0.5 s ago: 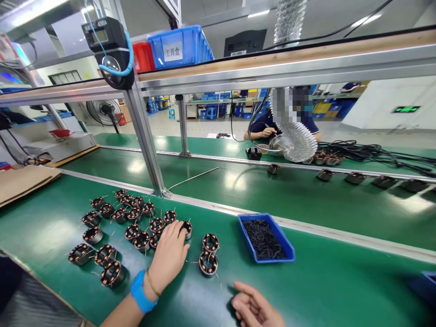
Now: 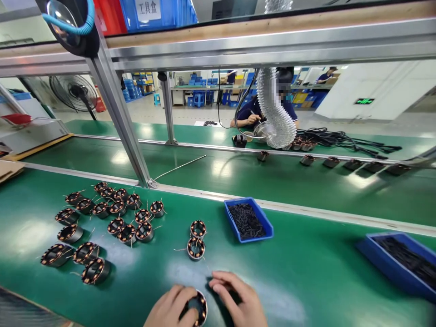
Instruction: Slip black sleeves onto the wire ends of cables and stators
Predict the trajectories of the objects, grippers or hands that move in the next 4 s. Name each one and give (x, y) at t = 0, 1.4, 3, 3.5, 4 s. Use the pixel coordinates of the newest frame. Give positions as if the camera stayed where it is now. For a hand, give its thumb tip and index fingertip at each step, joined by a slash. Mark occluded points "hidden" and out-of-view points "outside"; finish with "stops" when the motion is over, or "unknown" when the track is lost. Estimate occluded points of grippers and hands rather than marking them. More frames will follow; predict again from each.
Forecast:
copper-wound ring stator: (195, 308) (190, 267) (189, 264) stops
copper-wound ring stator: (144, 233) (144, 233) hidden (203, 313) (202, 313)
left hand: (201, 313)/(197, 314) (192, 282)/(194, 276) unknown
right hand: (215, 283)/(210, 276) (239, 252)/(229, 238) (211, 279)/(208, 281) (209, 282)/(205, 287) (211, 284)/(206, 289)

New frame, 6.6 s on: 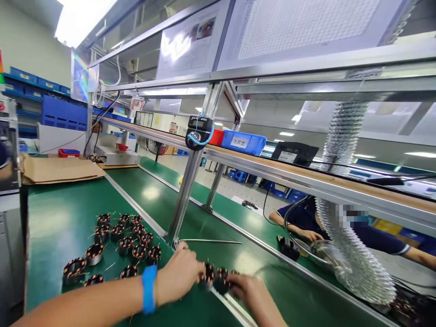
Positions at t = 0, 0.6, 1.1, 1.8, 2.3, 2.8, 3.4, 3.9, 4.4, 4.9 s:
copper-wound ring stator: (234, 282) (214, 229) (225, 237) stops
copper-wound ring stator: (221, 280) (207, 227) (244, 243) stops
copper-wound ring stator: (207, 275) (230, 263) (253, 252) stops
copper-wound ring stator: (174, 277) (185, 217) (195, 235) stops
copper-wound ring stator: (173, 278) (173, 278) (171, 278) outside outside outside outside outside outside outside
copper-wound ring stator: (156, 279) (156, 279) (161, 311) outside outside outside outside outside outside outside
left hand: (198, 274)/(199, 278) (205, 228)/(203, 224) (158, 309)/(178, 275) outside outside outside outside outside outside outside
right hand: (234, 273)/(222, 271) (215, 234)/(215, 230) unknown

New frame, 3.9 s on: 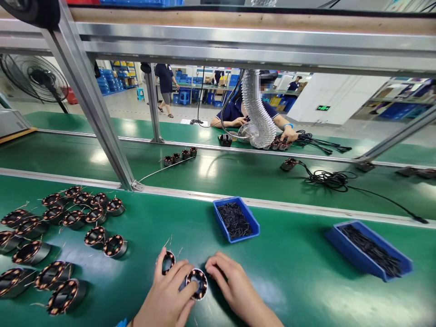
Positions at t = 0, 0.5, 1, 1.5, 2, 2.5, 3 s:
copper-wound ring stator: (196, 283) (193, 279) (192, 236) stops
copper-wound ring stator: (166, 263) (166, 262) (172, 274) (194, 291) stops
left hand: (189, 291)/(197, 289) (189, 282)/(197, 279) (165, 285)/(177, 281) (184, 301)/(198, 305) (185, 307)/(197, 302) (184, 304)/(197, 302) (184, 302)/(197, 299)
right hand: (209, 264)/(207, 276) (212, 282)/(200, 276) (215, 268)/(208, 264) (204, 269)/(197, 266) (204, 271)/(199, 272) (203, 273)/(202, 275) (204, 271)/(203, 274)

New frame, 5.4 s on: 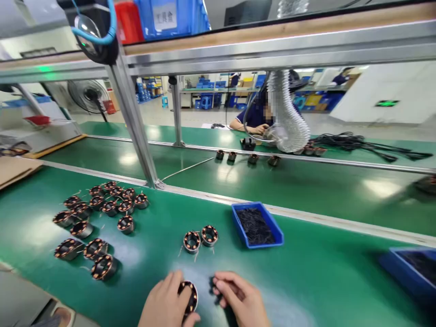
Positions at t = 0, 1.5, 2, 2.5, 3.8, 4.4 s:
copper-wound ring stator: (187, 296) (192, 255) (198, 225) stops
copper-wound ring stator: (104, 267) (104, 267) (106, 265) (108, 263) (206, 278) (205, 279)
copper-wound ring stator: (96, 250) (96, 250) (103, 247) (109, 244) (149, 281) (149, 281)
left hand: (186, 310)/(187, 295) (192, 270)/(196, 267) (122, 238)/(115, 225) (116, 260)/(117, 244) (192, 292)/(214, 283) (191, 292)/(214, 284)
right hand: (217, 281)/(213, 280) (256, 240)/(244, 234) unknown

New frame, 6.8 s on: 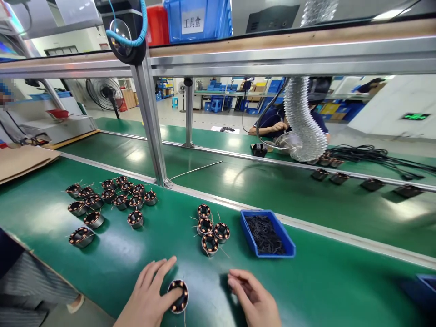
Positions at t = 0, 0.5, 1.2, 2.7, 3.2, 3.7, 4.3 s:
copper-wound ring stator: (177, 296) (203, 300) (203, 302) (196, 240) stops
copper-wound ring stator: (136, 219) (136, 219) (136, 219) (136, 219) (158, 248) (190, 287) (209, 307)
left hand: (161, 294)/(178, 291) (186, 307)/(207, 316) (187, 308)/(206, 317) (191, 239)/(209, 233) (154, 225)/(149, 217) (177, 301)/(189, 288) (193, 310)/(210, 306)
right hand: (230, 280)/(227, 274) (221, 281)/(217, 278) (220, 283)/(218, 286) unknown

